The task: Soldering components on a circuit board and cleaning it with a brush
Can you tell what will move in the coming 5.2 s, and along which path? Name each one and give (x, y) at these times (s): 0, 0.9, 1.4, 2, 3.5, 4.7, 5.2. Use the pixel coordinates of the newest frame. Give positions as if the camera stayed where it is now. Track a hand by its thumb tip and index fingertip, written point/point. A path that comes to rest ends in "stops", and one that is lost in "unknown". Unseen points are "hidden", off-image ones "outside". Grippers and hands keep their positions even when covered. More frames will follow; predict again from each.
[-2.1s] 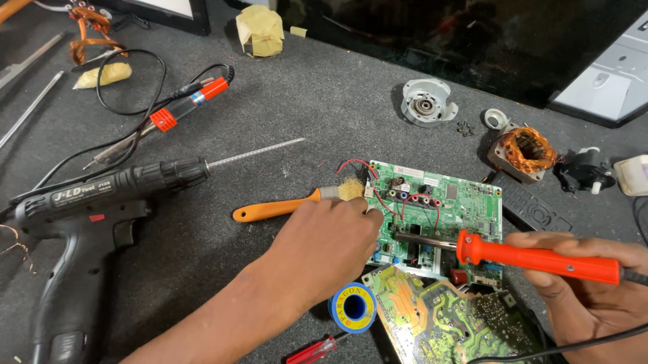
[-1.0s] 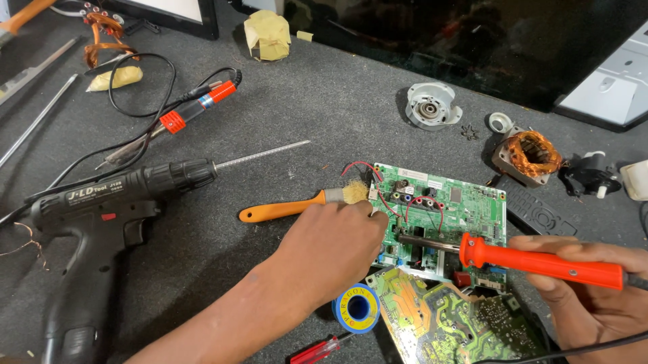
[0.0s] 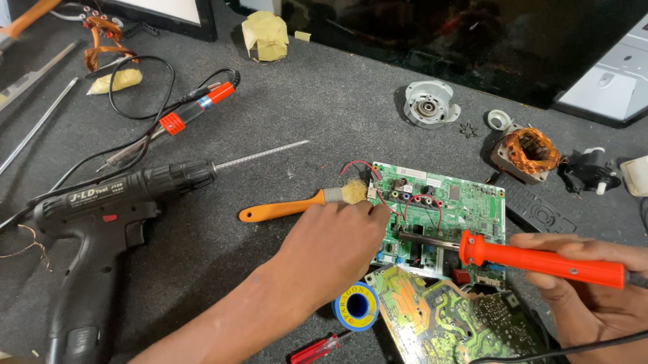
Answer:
left hand: (352, 231)/(367, 228) (370, 230)/(371, 225) (362, 230)/(372, 227) (358, 232)/(373, 228) (364, 232)/(376, 231) (387, 232)/(368, 219) (371, 228)/(366, 225)

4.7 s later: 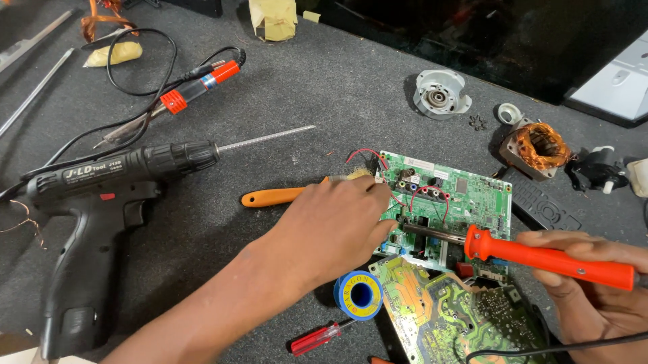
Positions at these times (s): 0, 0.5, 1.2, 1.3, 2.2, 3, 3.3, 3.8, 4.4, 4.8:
left hand: (394, 223)/(374, 209) (377, 218)/(371, 215) (374, 216)/(372, 213) (374, 216)/(373, 214) (372, 215)/(375, 217) (367, 218)/(379, 218) (366, 218)/(378, 220) stops

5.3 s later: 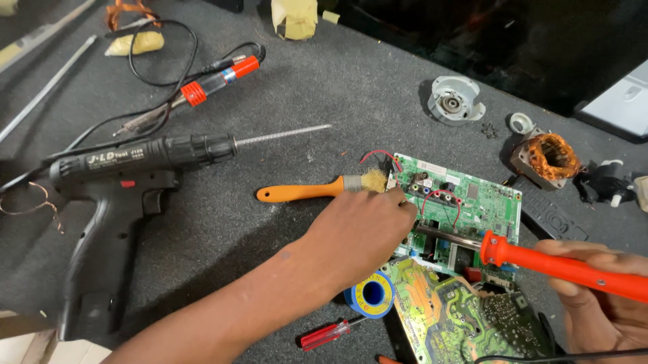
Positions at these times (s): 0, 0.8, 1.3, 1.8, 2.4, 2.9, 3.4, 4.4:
short piece of thin solder wire: hidden hidden (397, 211) (406, 221) (408, 222) (411, 221) (409, 224) hidden
left hand: (381, 220)/(390, 226) (407, 229)/(394, 211) (390, 228)/(363, 230) (402, 221)/(385, 236) (392, 225)/(384, 231) (397, 222)/(390, 230) (390, 225)/(384, 238) (391, 227)/(381, 235)

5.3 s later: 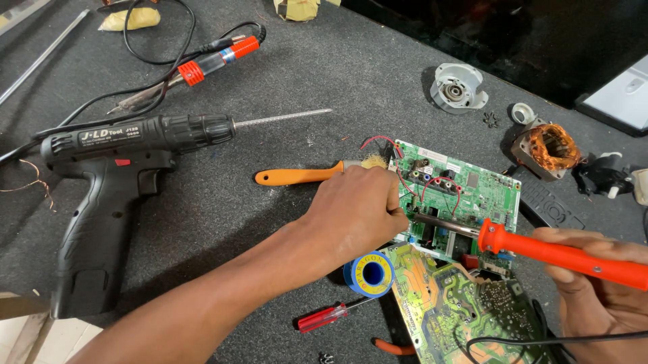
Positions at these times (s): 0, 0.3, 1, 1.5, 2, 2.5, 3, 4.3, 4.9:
left hand: (391, 216)/(381, 220) (389, 215)/(375, 219) (391, 215)/(383, 218) (395, 216)/(384, 219) (394, 213)/(385, 220) (395, 211)/(385, 218) (394, 213)/(386, 218) (397, 210)/(390, 215) (404, 209)/(385, 217)
right hand: (562, 259)/(586, 247) (565, 253)/(592, 244) (566, 260)/(600, 251) (565, 258)/(596, 247) (566, 256)/(597, 246) (563, 256)/(596, 247) (564, 258)/(600, 247) (567, 255)/(598, 244) (574, 258)/(607, 244)

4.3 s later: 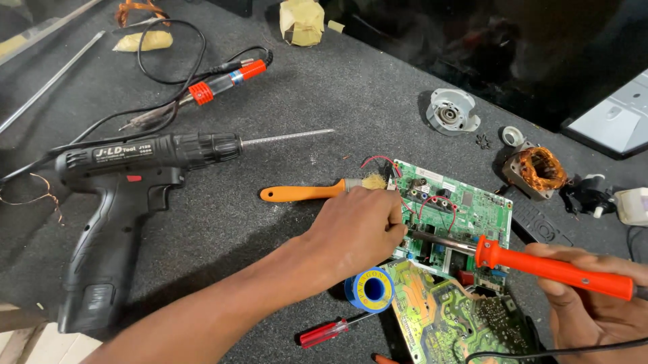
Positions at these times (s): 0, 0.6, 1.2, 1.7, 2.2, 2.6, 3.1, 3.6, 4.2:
left hand: (396, 226)/(389, 232) (403, 226)/(385, 234) (389, 234)/(364, 242) (387, 234)/(362, 241) (387, 234)/(362, 240) (390, 235)/(364, 239) (390, 234)/(371, 240) stops

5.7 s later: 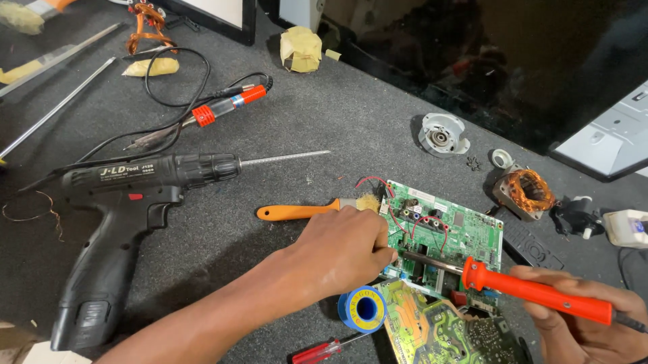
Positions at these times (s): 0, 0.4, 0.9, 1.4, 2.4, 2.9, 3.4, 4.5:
orange-handled soldering iron: (506, 284) (509, 281) (542, 283) (584, 283) (630, 303) (613, 309) (598, 309) (582, 314)
left hand: (390, 253)/(370, 261) (386, 252)/(368, 260) (392, 253)/(359, 260) (389, 251)/(366, 258) (416, 236)/(403, 252) (412, 236)/(396, 254) (410, 238)/(402, 248) (359, 252)/(365, 261)
right hand: (540, 292)/(560, 282) (539, 289)/(558, 289) (578, 298)/(614, 291) (618, 302)/outside outside (642, 335)/outside (630, 333)/outside (615, 340)/outside

